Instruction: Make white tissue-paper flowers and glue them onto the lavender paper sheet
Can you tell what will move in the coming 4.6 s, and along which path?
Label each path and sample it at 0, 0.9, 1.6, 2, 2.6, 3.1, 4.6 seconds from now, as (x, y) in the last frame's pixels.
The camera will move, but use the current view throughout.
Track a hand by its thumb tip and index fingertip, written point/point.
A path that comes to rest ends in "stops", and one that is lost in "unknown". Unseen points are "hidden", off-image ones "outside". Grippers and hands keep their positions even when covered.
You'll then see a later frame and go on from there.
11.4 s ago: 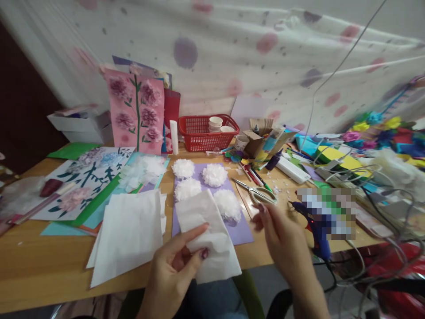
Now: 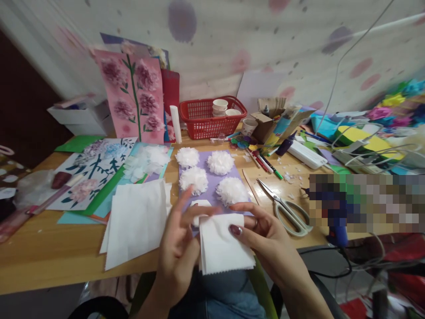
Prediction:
white tissue paper sheet: (224, 243) (231, 255) (231, 241) (220, 241) (222, 239) (220, 237) (227, 249)
left hand: (199, 227)/(187, 190) (225, 239)/(217, 227) (221, 242)/(213, 214) (205, 241)/(212, 241) (203, 245)/(218, 233) (206, 246)/(221, 232) (215, 231)/(208, 219)
right hand: (233, 226)/(232, 210) (246, 223)/(242, 237) (248, 219)/(243, 230) (231, 238)/(229, 240) (229, 245)/(225, 247) (230, 246)/(224, 248) (238, 224)/(237, 240)

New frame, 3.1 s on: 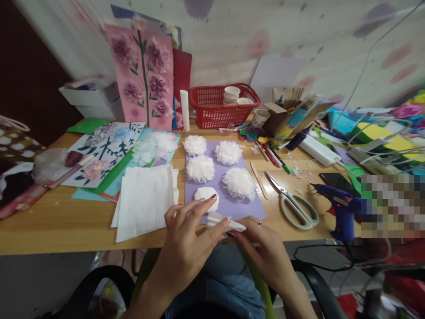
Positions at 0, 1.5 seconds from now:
white tissue paper sheet: (226, 222) (232, 233)
left hand: (212, 229)/(228, 217) (223, 215)/(215, 205)
right hand: (235, 231)/(229, 232) (245, 211)/(243, 226)

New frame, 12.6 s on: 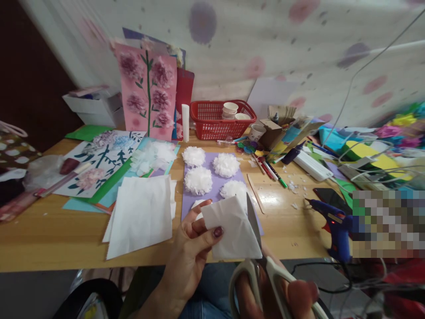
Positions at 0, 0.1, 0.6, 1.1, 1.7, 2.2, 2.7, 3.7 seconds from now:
white tissue paper sheet: (232, 229) (232, 229) (217, 219) (231, 230) (234, 240) (232, 250) (234, 220) (226, 225)
scissors with pale handles: hidden (263, 264) (289, 217) (285, 222) stops
left hand: (223, 227)/(210, 205) (222, 226)/(210, 204) (209, 217)/(199, 197) (226, 225)/(212, 204) (233, 234)/(217, 207) (222, 232)/(218, 206) (222, 220)/(226, 214) (223, 221)/(232, 217)

